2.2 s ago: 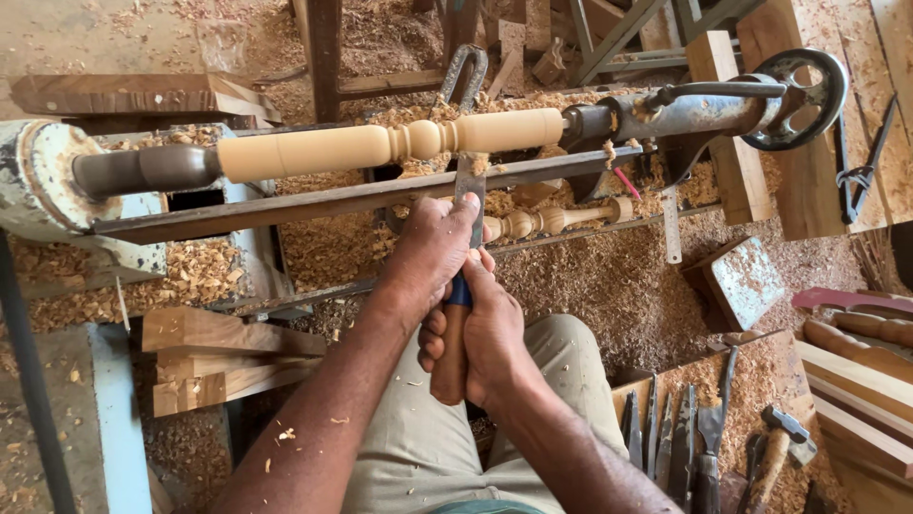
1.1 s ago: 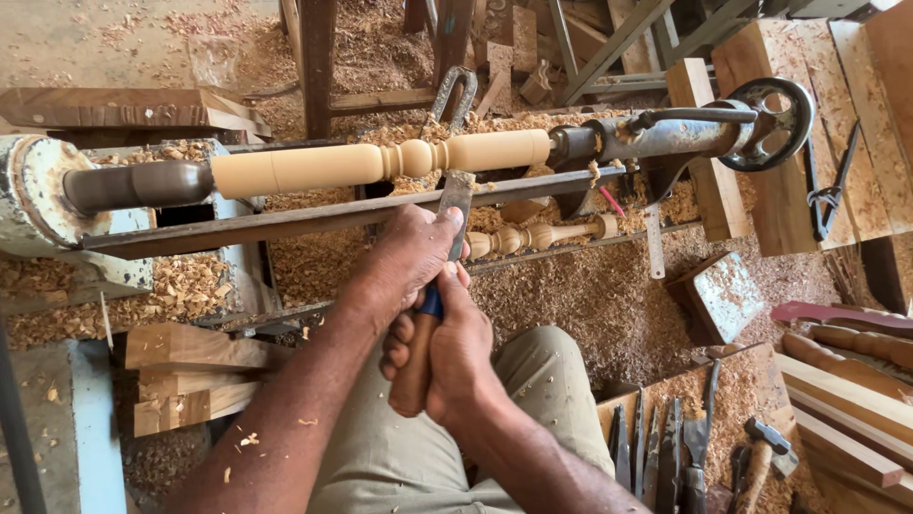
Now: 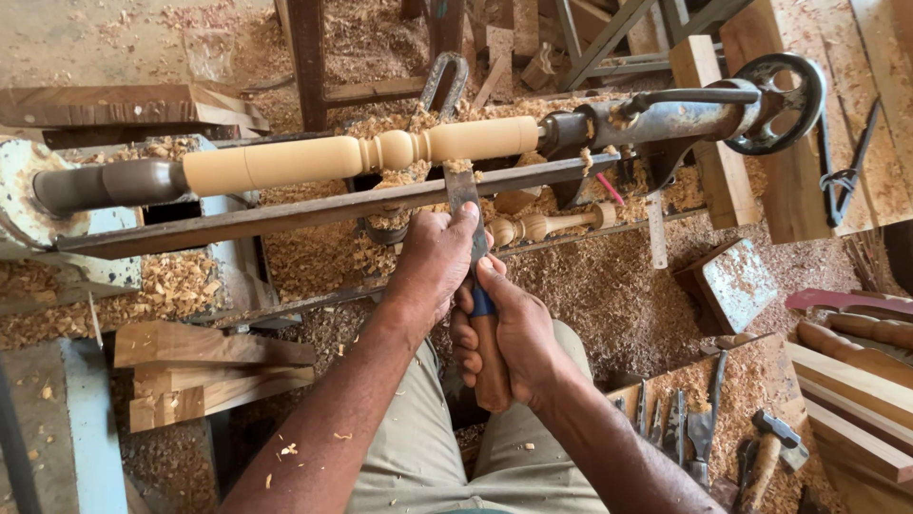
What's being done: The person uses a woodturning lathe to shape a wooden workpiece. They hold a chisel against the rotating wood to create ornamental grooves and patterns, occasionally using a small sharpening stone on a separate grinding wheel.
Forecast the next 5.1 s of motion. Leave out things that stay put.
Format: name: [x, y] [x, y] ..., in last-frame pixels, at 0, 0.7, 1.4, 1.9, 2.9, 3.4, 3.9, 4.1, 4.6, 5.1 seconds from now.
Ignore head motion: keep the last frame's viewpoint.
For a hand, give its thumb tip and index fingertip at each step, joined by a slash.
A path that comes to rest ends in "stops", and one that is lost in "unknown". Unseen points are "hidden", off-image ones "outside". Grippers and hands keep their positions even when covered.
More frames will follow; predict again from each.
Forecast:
flat chisel with wooden handle and blue collar: [478, 286] [398, 294] [337, 283] [403, 294] [471, 297] [592, 381] [491, 280] [484, 250] [478, 217] [479, 215]
left hand: [469, 203]/[484, 238] [411, 205]/[425, 240] [377, 208]/[383, 243] [425, 201]/[436, 246] [451, 234]/[472, 260] [349, 95]/[336, 94] [415, 186]/[459, 181] [402, 162]/[439, 154] [389, 142]/[433, 145] [394, 138]/[438, 145]
right hand: [484, 264]/[468, 306] [407, 268]/[371, 311] [362, 265]/[320, 277] [422, 264]/[389, 305] [468, 307]/[445, 331] [579, 391]/[562, 370] [492, 324]/[493, 247] [485, 276]/[480, 216] [486, 244]/[470, 186] [479, 241]/[472, 183]

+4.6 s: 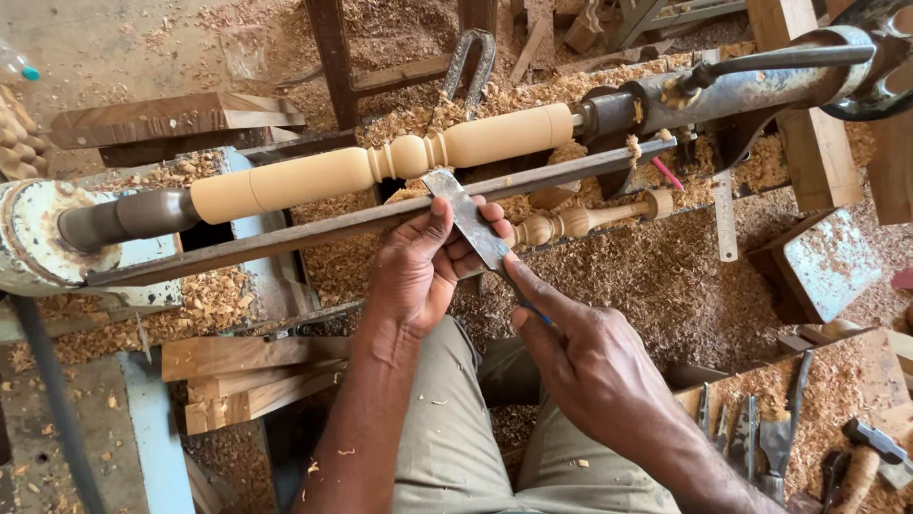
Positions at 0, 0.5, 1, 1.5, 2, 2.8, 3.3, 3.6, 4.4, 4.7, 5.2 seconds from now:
flat chisel with wooden handle and blue collar: [516, 284] [518, 282] [517, 284] [520, 287] [528, 288] [531, 292] [531, 291] [530, 291] [476, 320] [426, 301] [405, 298]
left hand: [432, 204]/[476, 206] [438, 200]/[482, 205] [443, 198]/[484, 207] [449, 201]/[486, 208] [449, 206]/[489, 213] [452, 203]/[491, 211] [454, 204]/[492, 211] [452, 200]/[490, 209] [461, 205]/[494, 220] [465, 211]/[471, 251] [462, 211]/[459, 257]
right hand: [522, 316]/[511, 251] [516, 313]/[513, 250] [520, 319]/[516, 253] [524, 319]/[522, 252] [529, 321]/[522, 254] [537, 322]/[524, 255] [529, 323]/[526, 257] [534, 323]/[525, 254] [485, 302]/[445, 349] [448, 283]/[404, 318] [432, 284]/[393, 281]

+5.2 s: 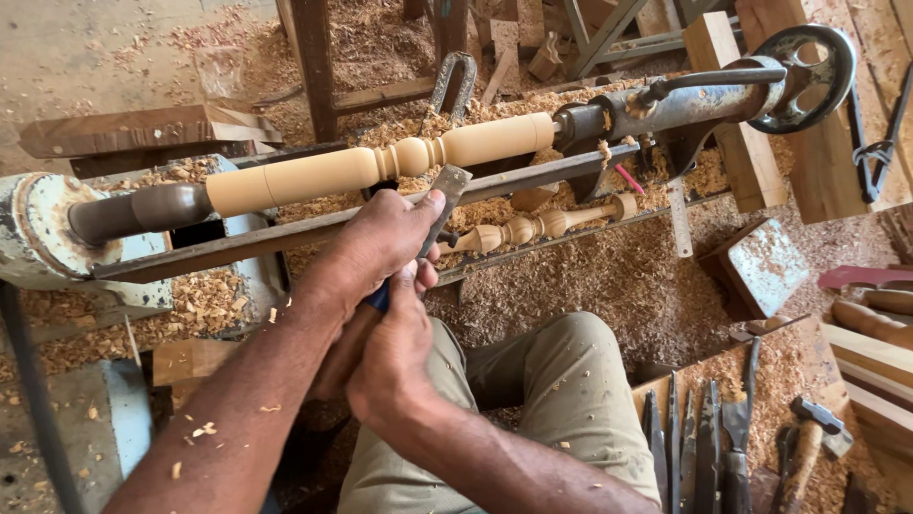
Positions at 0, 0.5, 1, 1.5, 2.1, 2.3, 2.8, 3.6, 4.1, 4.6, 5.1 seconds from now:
flat chisel with wooden handle and blue collar: [388, 283] [391, 290] [447, 322] [441, 301] [447, 296] [448, 297] [447, 298] [443, 300] [441, 304] [440, 325] [470, 332]
left hand: [438, 194]/[438, 240] [445, 200]/[435, 254] [444, 234]/[461, 245] [430, 193]/[459, 206] [437, 191]/[466, 207] [439, 192]/[468, 207] [438, 194]/[467, 208] [433, 195]/[462, 211] [430, 202]/[459, 215] [394, 233]/[422, 237] [403, 243]/[438, 245]
right hand: [413, 267]/[376, 268] [413, 271]/[379, 260] [467, 328]/[449, 285] [432, 309]/[461, 243] [436, 304]/[465, 238] [439, 302]/[465, 237] [439, 304]/[465, 240] [435, 307]/[463, 242] [433, 313]/[458, 248] [432, 348]/[447, 273] [468, 344]/[464, 280]

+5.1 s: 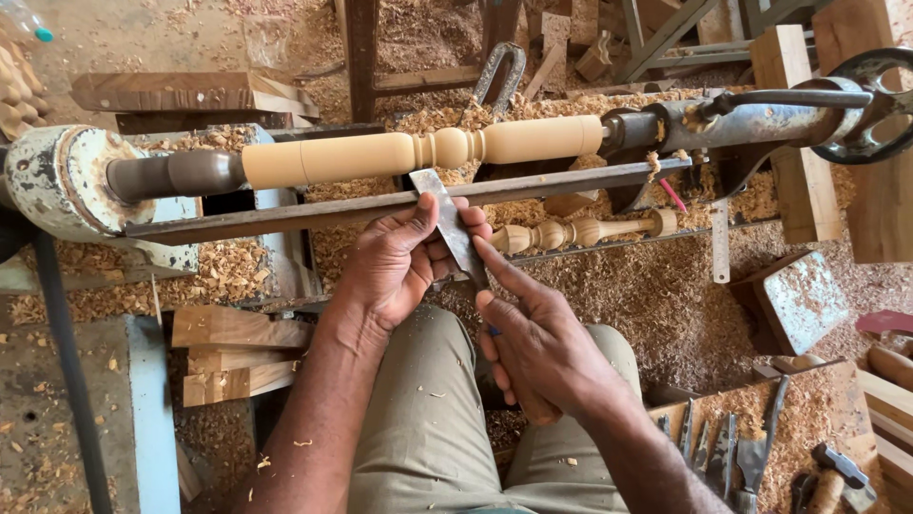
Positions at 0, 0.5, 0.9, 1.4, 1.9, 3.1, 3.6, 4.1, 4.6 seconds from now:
flat chisel with wooden handle and blue collar: [482, 293] [484, 295] [482, 296] [482, 296] [480, 296] [476, 294] [409, 295] [404, 289] [404, 287]
left hand: [425, 198]/[458, 205] [429, 201]/[465, 218] [431, 200]/[463, 215] [432, 200]/[465, 217] [430, 199]/[463, 216] [426, 198]/[459, 215] [417, 184]/[448, 197] [415, 179]/[445, 196] [410, 178]/[440, 193]
right hand: [481, 302]/[481, 242] [482, 304]/[481, 245] [480, 305]/[479, 249] [483, 305]/[482, 250] [480, 305]/[480, 249] [476, 302]/[474, 248] [405, 297]/[433, 235] [399, 290]/[433, 228] [400, 289]/[432, 230]

